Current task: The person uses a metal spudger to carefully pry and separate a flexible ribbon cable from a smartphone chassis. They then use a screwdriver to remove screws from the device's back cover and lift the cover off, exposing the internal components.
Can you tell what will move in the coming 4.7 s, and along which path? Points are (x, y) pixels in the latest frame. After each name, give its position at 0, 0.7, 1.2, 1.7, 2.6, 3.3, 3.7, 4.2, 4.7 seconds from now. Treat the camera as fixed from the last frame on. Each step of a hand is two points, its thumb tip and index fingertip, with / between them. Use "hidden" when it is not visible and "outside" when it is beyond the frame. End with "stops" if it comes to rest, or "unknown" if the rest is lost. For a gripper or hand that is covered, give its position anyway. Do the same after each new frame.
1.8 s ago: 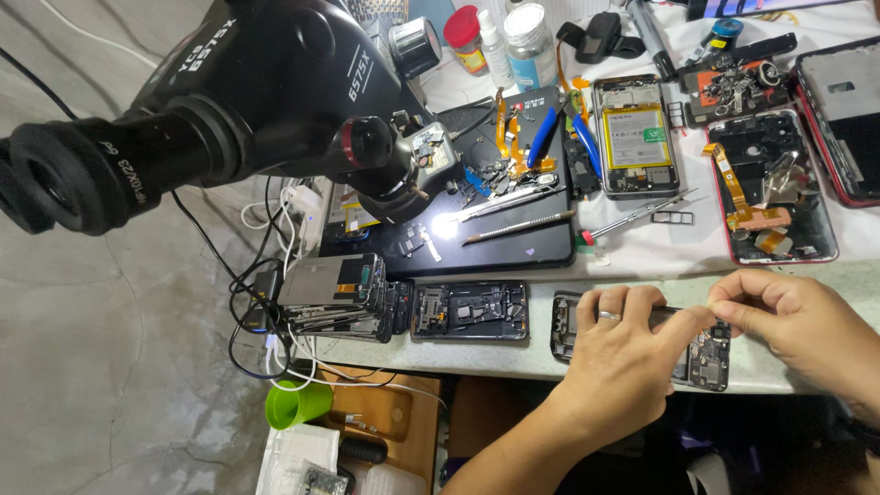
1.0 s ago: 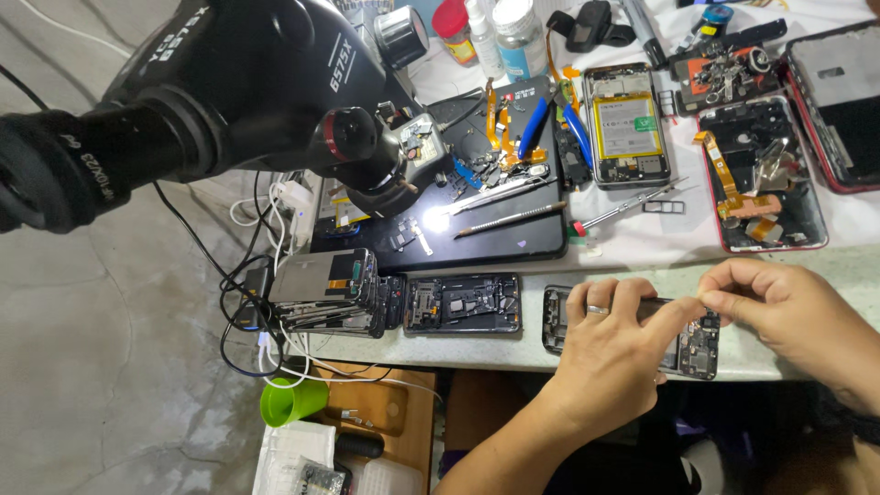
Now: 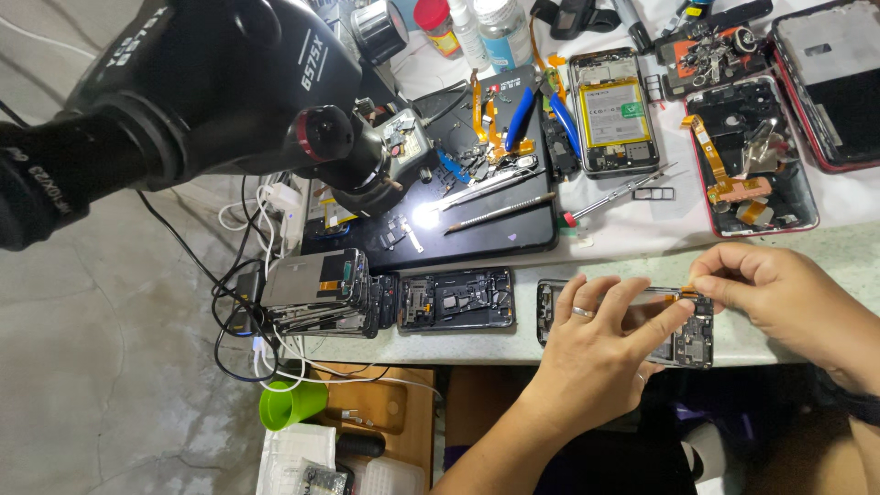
left hand: (652, 369)/(690, 312) (653, 375)/(665, 308) (656, 366)/(662, 324) (656, 363)/(662, 327) (642, 363)/(666, 328) (643, 369)/(666, 328) (640, 367)/(662, 335) (641, 365)/(665, 331) (651, 373)/(661, 323)
right hand: (696, 282)/(697, 289) (692, 288)/(705, 285) (704, 301)/(703, 283) (714, 309)/(713, 290) (717, 312)/(721, 298) (716, 310)/(717, 296) (707, 310)/(703, 292) (709, 309)/(706, 294) (708, 297)/(700, 281)

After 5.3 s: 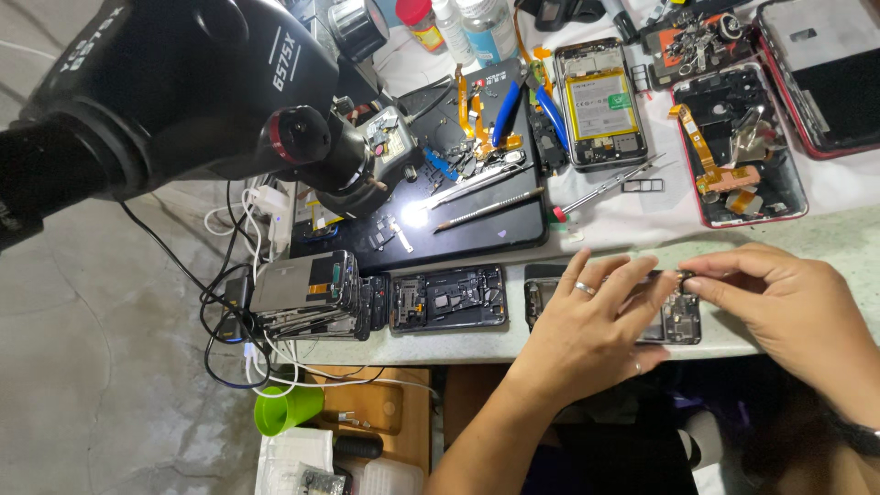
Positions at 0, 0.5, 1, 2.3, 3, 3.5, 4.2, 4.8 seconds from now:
open smartphone chassis with orange ribbon cables: (613, 307) (616, 299) (616, 294) (618, 308) (628, 318) (627, 313) (626, 317) (625, 320)
left hand: (656, 359)/(671, 279) (657, 340)/(670, 258) (665, 328)/(655, 256) (662, 282)/(651, 282) (671, 295)/(650, 277) (669, 286)/(655, 278) (656, 278)/(654, 267) (666, 290)/(649, 274)
right hand: (696, 289)/(688, 269) (700, 291)/(692, 256) (703, 286)/(691, 251) (698, 296)/(684, 266) (693, 295)/(685, 264) (685, 291)/(682, 256) (688, 285)/(683, 252) (672, 290)/(673, 259)

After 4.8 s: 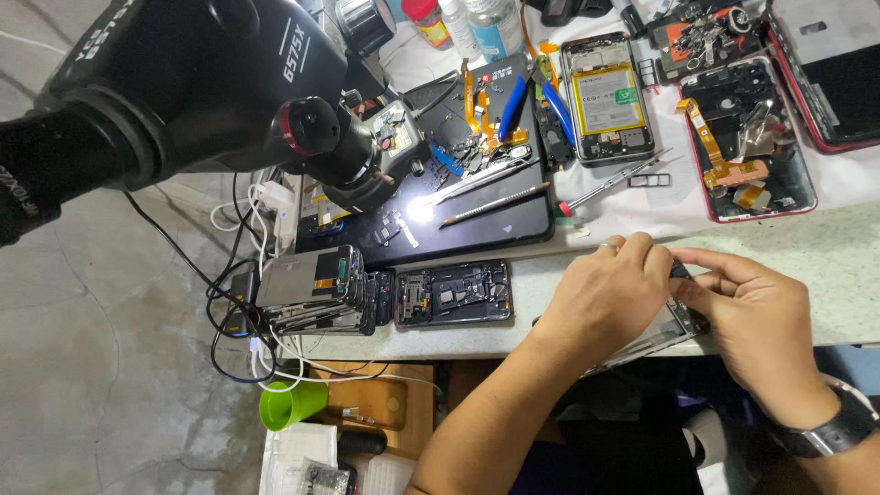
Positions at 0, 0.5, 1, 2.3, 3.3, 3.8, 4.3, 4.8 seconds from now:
left hand: (666, 285)/(649, 269) (652, 273)/(648, 258) (653, 270)/(651, 259) (659, 267)/(654, 255) (659, 274)/(649, 260) (658, 275)/(652, 264) (664, 274)/(655, 263) (664, 270)/(651, 265)
right hand: (672, 286)/(673, 255) (681, 286)/(677, 252) (684, 288)/(683, 254) (686, 292)/(686, 258) (691, 287)/(696, 257) stops

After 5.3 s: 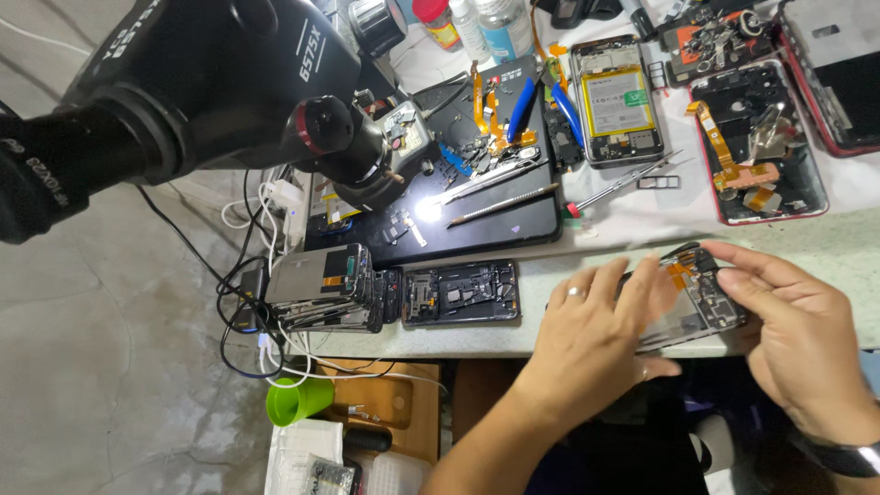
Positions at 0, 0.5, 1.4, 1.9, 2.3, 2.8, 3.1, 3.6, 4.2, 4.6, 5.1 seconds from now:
open smartphone chassis with orange ribbon cables: (650, 305) (662, 310) (651, 297) (651, 295) (647, 293) (640, 291) (637, 292) (639, 292) (638, 292) (640, 293) (649, 293)
left hand: (666, 378)/(647, 260) (627, 366)/(677, 271) (605, 313)/(679, 248) (615, 315)/(669, 268) (611, 316)/(663, 264) (613, 327)/(644, 250) (610, 331)/(630, 244) (615, 339)/(623, 247) (609, 335)/(630, 259) (612, 337)/(629, 255) (623, 338)/(644, 263)
right hand: (727, 275)/(711, 247) (771, 288)/(745, 261) (755, 306)/(735, 269) (762, 293)/(738, 261) (757, 293)/(733, 259) (756, 286)/(733, 253) (750, 289)/(728, 251) (750, 287)/(729, 251) (750, 289)/(729, 252) (755, 287)/(731, 253) (775, 260)/(774, 235)

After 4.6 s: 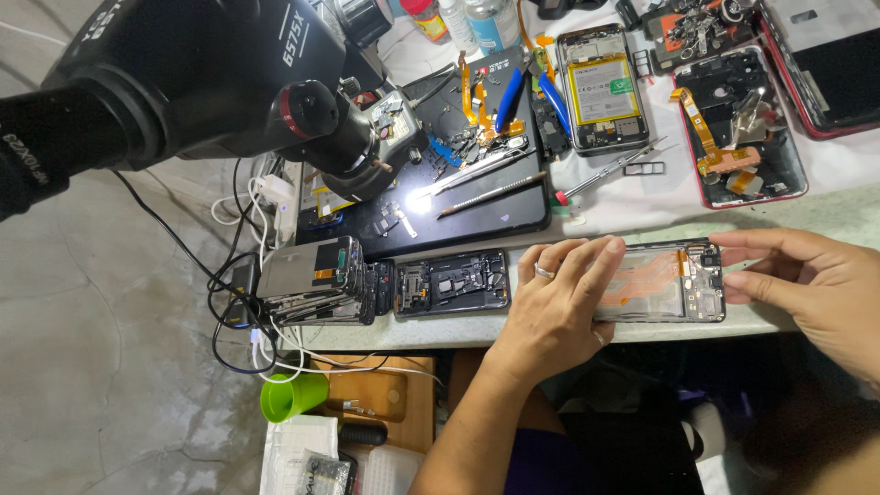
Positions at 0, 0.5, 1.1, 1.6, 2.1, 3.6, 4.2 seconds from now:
open smartphone chassis with orange ribbon cables: (628, 282) (636, 280) (643, 282) (640, 290) (635, 288) (620, 295) (612, 292)
metal spudger: (491, 197) (491, 197) (491, 197) (491, 197) (483, 203) (561, 263) (618, 350)
left hand: (602, 326)/(616, 242) (612, 326)/(630, 250) (626, 309)/(661, 271) (618, 343)/(634, 240) (498, 221)/(500, 201) (562, 266)/(565, 242) (636, 354)/(631, 339)
right hand: (741, 274)/(718, 242) (760, 247)/(758, 223) (746, 268)/(757, 209) (719, 279)/(726, 225) (695, 320)/(684, 239) (673, 332)/(672, 235) (669, 337)/(680, 258)

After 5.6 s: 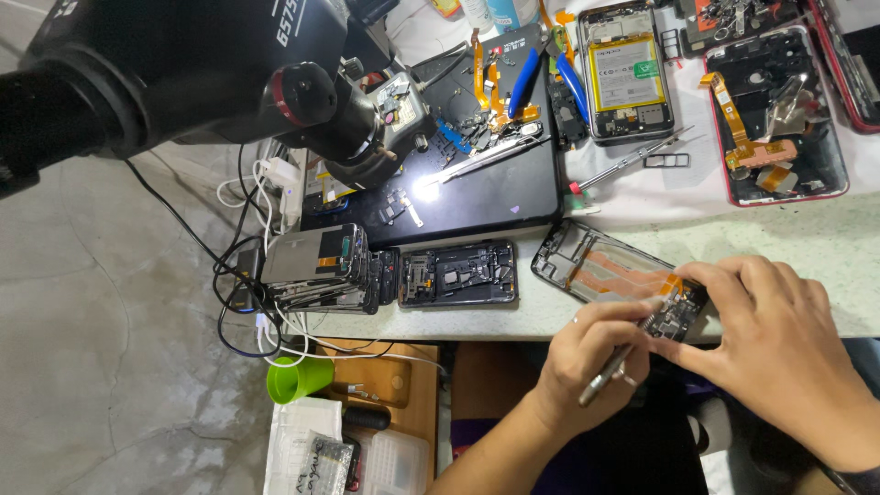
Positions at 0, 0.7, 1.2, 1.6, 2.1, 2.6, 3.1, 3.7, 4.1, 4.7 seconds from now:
metal spudger: (623, 351) (648, 364) (681, 378) (683, 382) (675, 383) (672, 385) (672, 389) (670, 384) (658, 381) (600, 344)
left hand: (650, 341)/(640, 331) (672, 350)/(657, 340) (688, 371)/(678, 362) (692, 375)/(681, 370) (691, 380)/(668, 390) (688, 381)/(674, 391) (690, 374)/(667, 387) (684, 376)/(669, 381) (676, 374)/(670, 365) (632, 332)/(664, 313)
right hand: (668, 349)/(691, 268) (679, 352)/(687, 266) (691, 349)/(686, 268) (690, 355)/(686, 271) (685, 352)/(688, 281) (688, 354)/(686, 288) (690, 356)/(688, 292) (690, 357)/(688, 293) (681, 357)/(679, 293) (673, 358)/(671, 288)

